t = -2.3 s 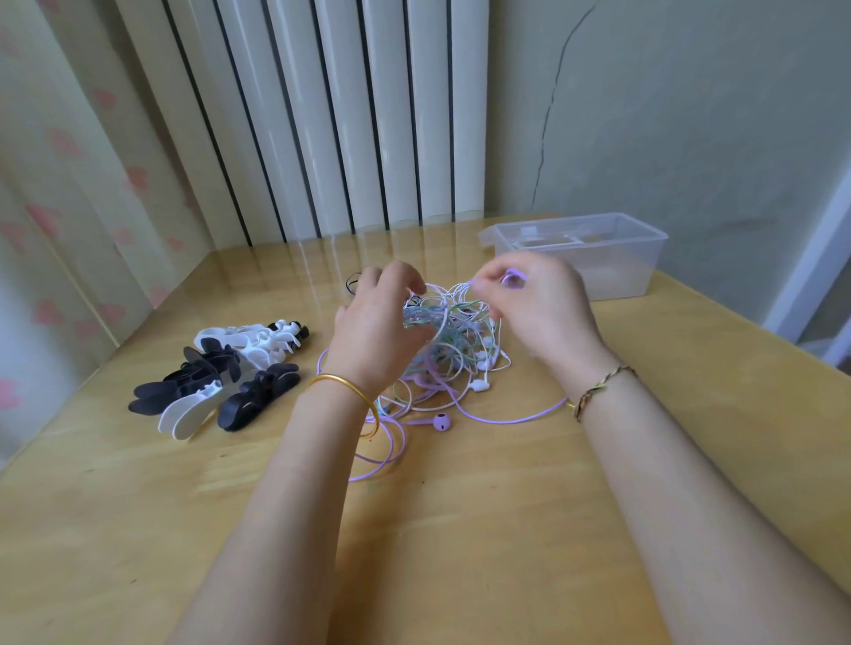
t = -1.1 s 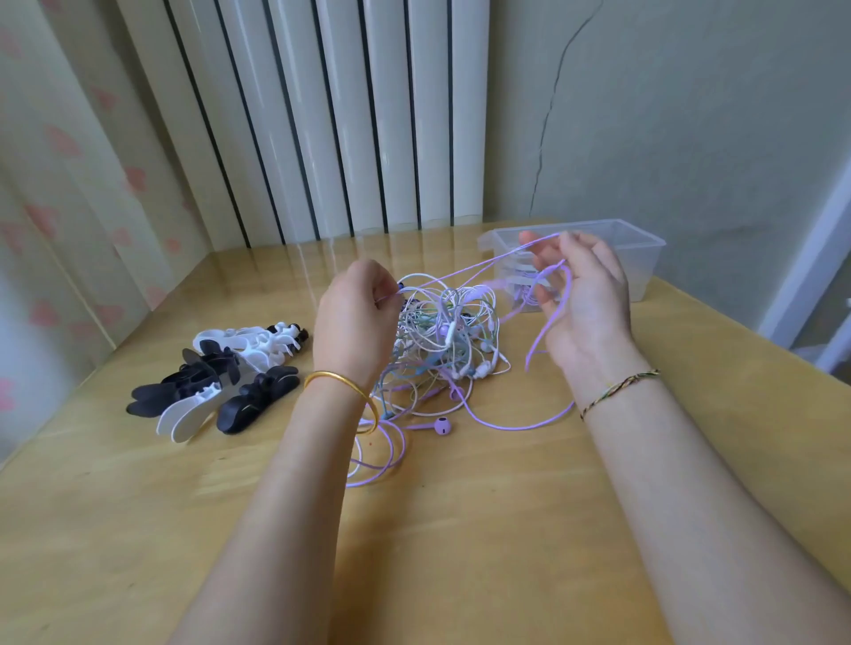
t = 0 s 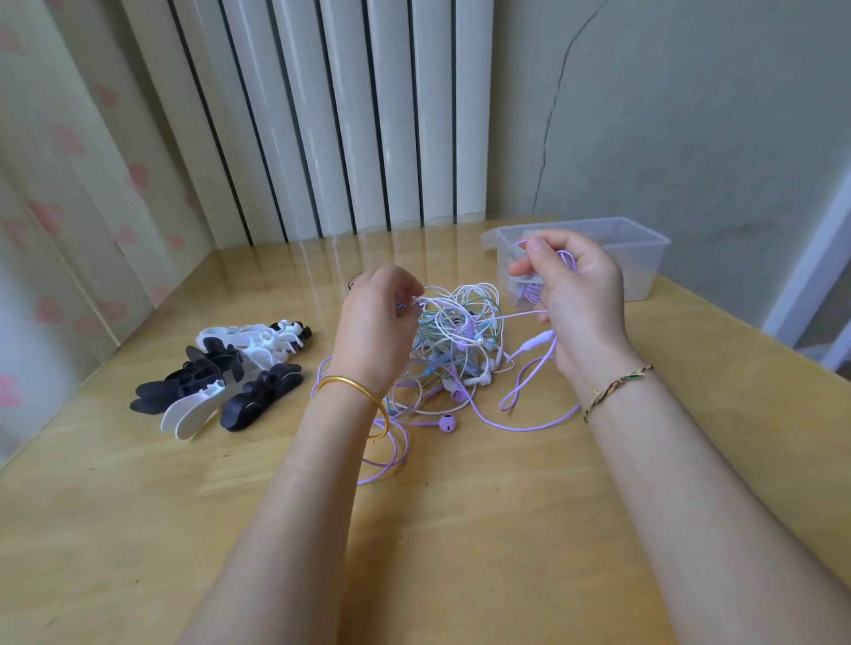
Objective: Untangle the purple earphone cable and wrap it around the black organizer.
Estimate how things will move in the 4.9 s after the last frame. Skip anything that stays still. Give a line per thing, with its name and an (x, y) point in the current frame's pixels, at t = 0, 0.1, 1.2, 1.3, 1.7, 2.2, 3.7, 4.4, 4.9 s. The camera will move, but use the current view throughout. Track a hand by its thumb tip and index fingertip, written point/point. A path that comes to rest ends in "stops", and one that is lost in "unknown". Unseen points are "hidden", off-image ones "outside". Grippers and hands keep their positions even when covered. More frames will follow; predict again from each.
purple earphone cable: (545, 332) (543, 335) (555, 333) (555, 335) (538, 338) (537, 338) (517, 401) (524, 433) (552, 365)
tangled pile of earphones: (445, 343) (446, 343) (435, 343) (434, 345) (455, 358) (452, 340) (445, 351) (442, 347) (452, 355)
left hand: (405, 300)/(420, 289) (398, 298)/(415, 291) (375, 303)/(389, 286) (391, 315)/(406, 289) (508, 345)/(487, 335) (435, 289)/(450, 280) (416, 346)/(445, 336) (414, 331)/(432, 323) (459, 335)/(478, 314)
right hand: (532, 239)/(526, 242) (545, 240)/(538, 245) (549, 246)/(540, 248) (539, 246)/(531, 250) (512, 238)/(502, 246) (505, 255)/(496, 262) (489, 330)/(491, 339) (475, 351)/(477, 355) (563, 244)/(533, 245)

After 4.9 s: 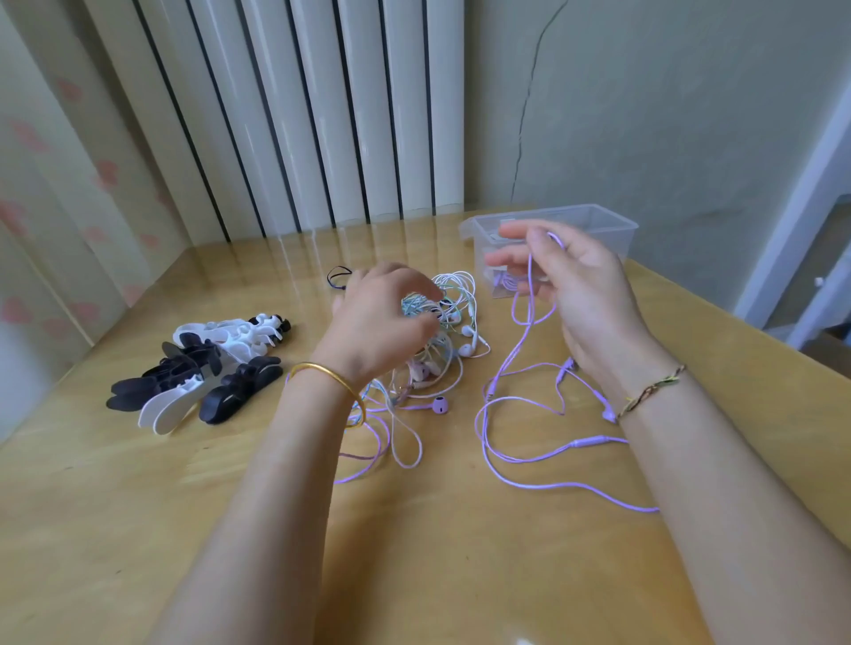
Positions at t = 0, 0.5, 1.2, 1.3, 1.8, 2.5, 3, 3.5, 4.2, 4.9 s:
purple earphone cable: (521, 346) (546, 346) (553, 372) (553, 373) (531, 398) (545, 384) (537, 404) (546, 392) (559, 382) (526, 390)
tangled pile of earphones: (425, 339) (362, 340) stops
left hand: (432, 320)/(451, 301) (484, 291)/(491, 304) (490, 303)/(514, 307) (497, 301)/(522, 307) (457, 265)/(464, 250) (486, 294)/(519, 307) (446, 278)/(458, 255) (461, 264)/(485, 262) (468, 264)/(489, 287) (467, 264)/(492, 268)
right hand: (529, 229)/(500, 230) (561, 219)/(537, 214) (535, 249)/(525, 257) (536, 253)/(528, 259) (466, 330)/(483, 345) (528, 261)/(519, 271) (477, 329)/(476, 350) (492, 302)/(487, 324) (505, 282)/(495, 304) (486, 297)/(486, 325)

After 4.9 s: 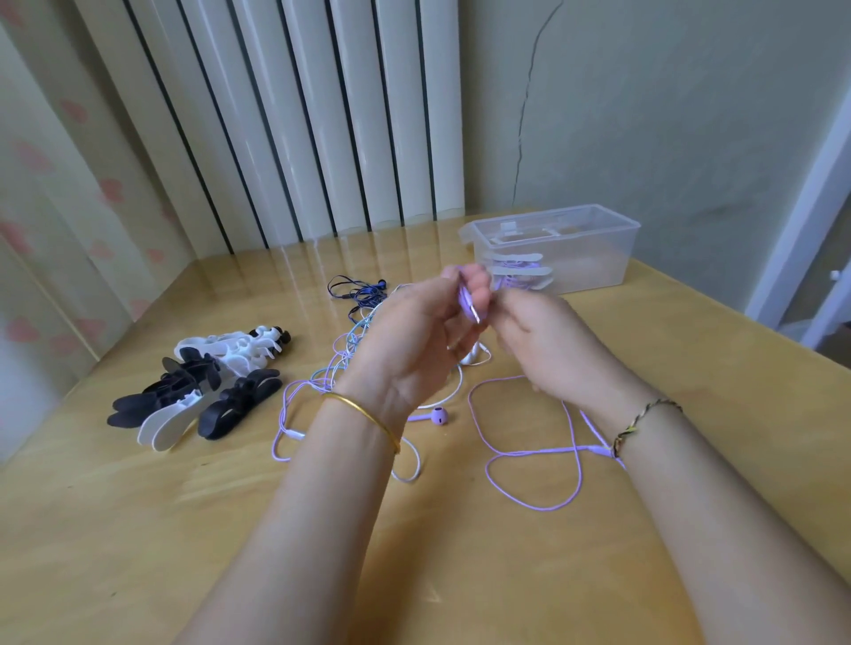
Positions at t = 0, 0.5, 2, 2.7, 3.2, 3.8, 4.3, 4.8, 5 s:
purple earphone cable: (525, 399) (526, 379) (432, 271) (450, 277) (469, 322) (454, 295) (484, 331) (463, 335) (442, 325)
left hand: (461, 272)/(486, 275) (475, 293)/(485, 327) (427, 264)/(454, 257) (433, 251)/(466, 241) (472, 297)/(496, 324) (439, 307)/(459, 318) (475, 324)/(496, 336) (462, 311)/(487, 324) (426, 303)/(440, 313)
right hand: (483, 304)/(483, 333) (489, 289)/(503, 296) (472, 305)/(470, 323) (474, 315)/(461, 331) (500, 282)/(495, 298) (463, 317)/(469, 316) (477, 291)/(478, 295) (465, 279)/(465, 297) (432, 269)/(440, 291)

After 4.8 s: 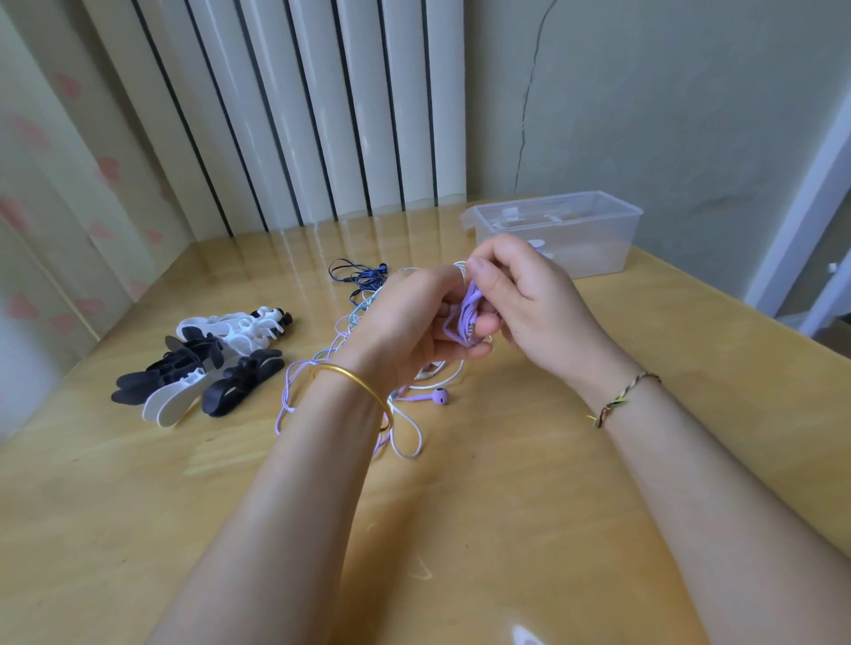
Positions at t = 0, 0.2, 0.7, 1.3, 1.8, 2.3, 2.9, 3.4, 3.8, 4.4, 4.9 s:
purple earphone cable: (467, 315) (446, 305) (367, 329) (298, 316) (324, 287) (462, 256) (473, 250) (474, 258) (475, 266) (470, 246) (458, 276)
black cable organizer: (243, 380) (243, 380) (237, 382) (230, 383) (253, 316) (437, 297) (429, 289) (440, 288) (441, 296) (437, 286) (426, 299)
left hand: (466, 292)/(491, 305) (431, 284)/(445, 293) (352, 307)/(345, 312) (229, 350)/(233, 350) (260, 324)/(252, 284) (479, 308)/(477, 298) (461, 292)/(412, 286) (457, 288)/(428, 292) (472, 299)/(427, 296) (435, 278)/(416, 311) (446, 298)/(431, 303)
right hand: (470, 259)/(469, 278) (437, 249)/(445, 271) (363, 295)/(362, 319) (301, 291)/(302, 304) (336, 268)/(321, 283) (465, 242)/(468, 265) (474, 241)/(466, 250) (481, 246)/(468, 259) (489, 258)/(469, 265) (482, 234)/(464, 245) (465, 255)/(454, 261)

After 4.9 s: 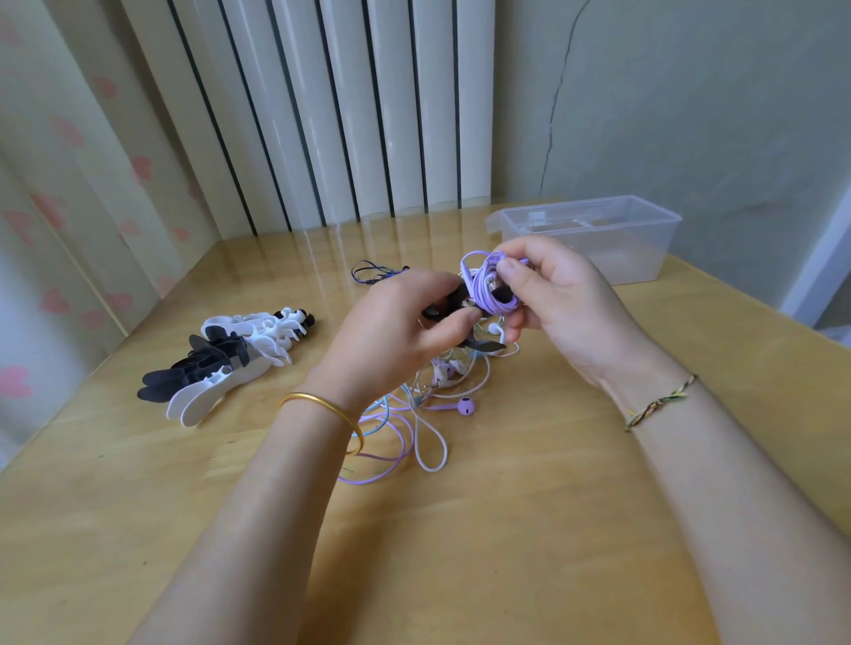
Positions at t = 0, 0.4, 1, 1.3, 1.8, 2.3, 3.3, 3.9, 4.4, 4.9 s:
purple earphone cable: (489, 282) (493, 293) (496, 277) (479, 280) (472, 280) (472, 278) (475, 280) (472, 281) (480, 302) (492, 290)
left hand: (477, 306)/(459, 309) (483, 319)/(480, 308) (474, 303)/(484, 272) (488, 294)/(483, 289) (466, 302)/(477, 278) (459, 294)/(457, 237) (455, 297)/(469, 249) (487, 292)/(481, 215) (466, 267)/(456, 275) (455, 261)/(447, 279)
right hand: (497, 261)/(486, 267) (495, 267)/(482, 279) (501, 258)/(488, 269) (490, 264)/(475, 270) (483, 263)/(473, 263) (482, 264)/(471, 256) (481, 261)/(471, 253) (485, 262)/(485, 258) (477, 269)/(468, 280) (469, 275)/(474, 276)

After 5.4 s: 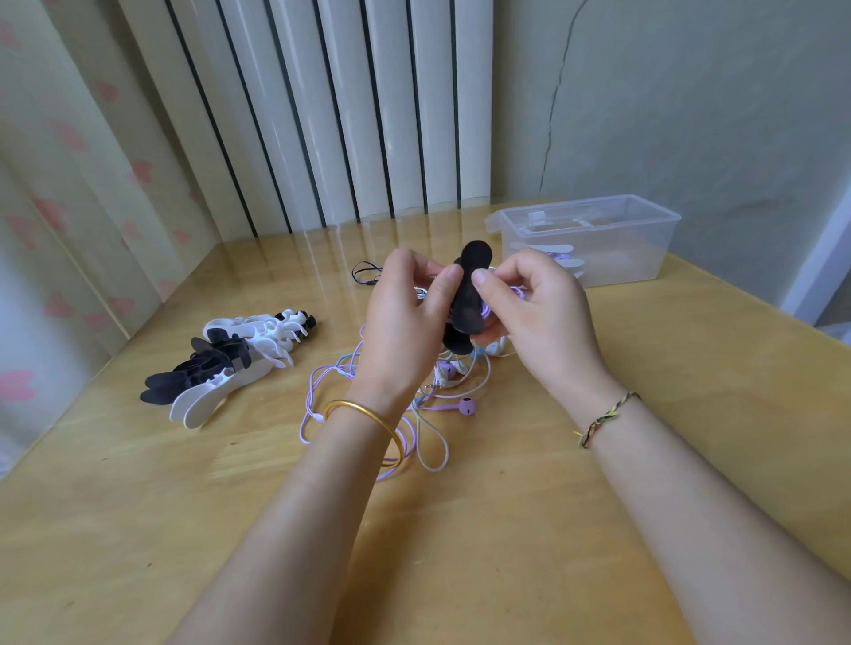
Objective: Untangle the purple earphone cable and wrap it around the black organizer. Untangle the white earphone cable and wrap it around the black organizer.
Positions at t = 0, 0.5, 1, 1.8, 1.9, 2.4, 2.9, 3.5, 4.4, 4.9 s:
purple earphone cable: (487, 299) (467, 291) (457, 287) (563, 204) (571, 189) (564, 218) (540, 242) hidden hidden (534, 244)
black cable organizer: (467, 295) (463, 282) (446, 275) (562, 190) (568, 183) (563, 214) (529, 237) hidden hidden (530, 241)
tangled pile of earphones: (445, 366) (445, 366) (445, 366) (445, 366) (445, 366) (445, 366) (445, 366) (445, 366) (451, 347) (448, 337)
white earphone cable: hidden hidden hidden hidden hidden hidden hidden (425, 434) (479, 268) (468, 319)
left hand: (454, 263)/(444, 278) (433, 247)/(421, 276) (403, 249)/(403, 272) (539, 173)/(532, 182) (542, 175)/(539, 180) (511, 205)/(514, 197) (507, 223)/(505, 204) (445, 271)/(459, 258) (449, 331)/(444, 319) (451, 320)/(440, 314)
right hand: (479, 271)/(496, 293) (488, 277)/(498, 283) (470, 279)/(475, 292) (562, 184)/(562, 181) (568, 177)/(568, 169) (559, 214)/(553, 202) (522, 236)/(534, 226) (515, 247)/(496, 246) (499, 245)/(505, 250) (472, 316)/(475, 315)

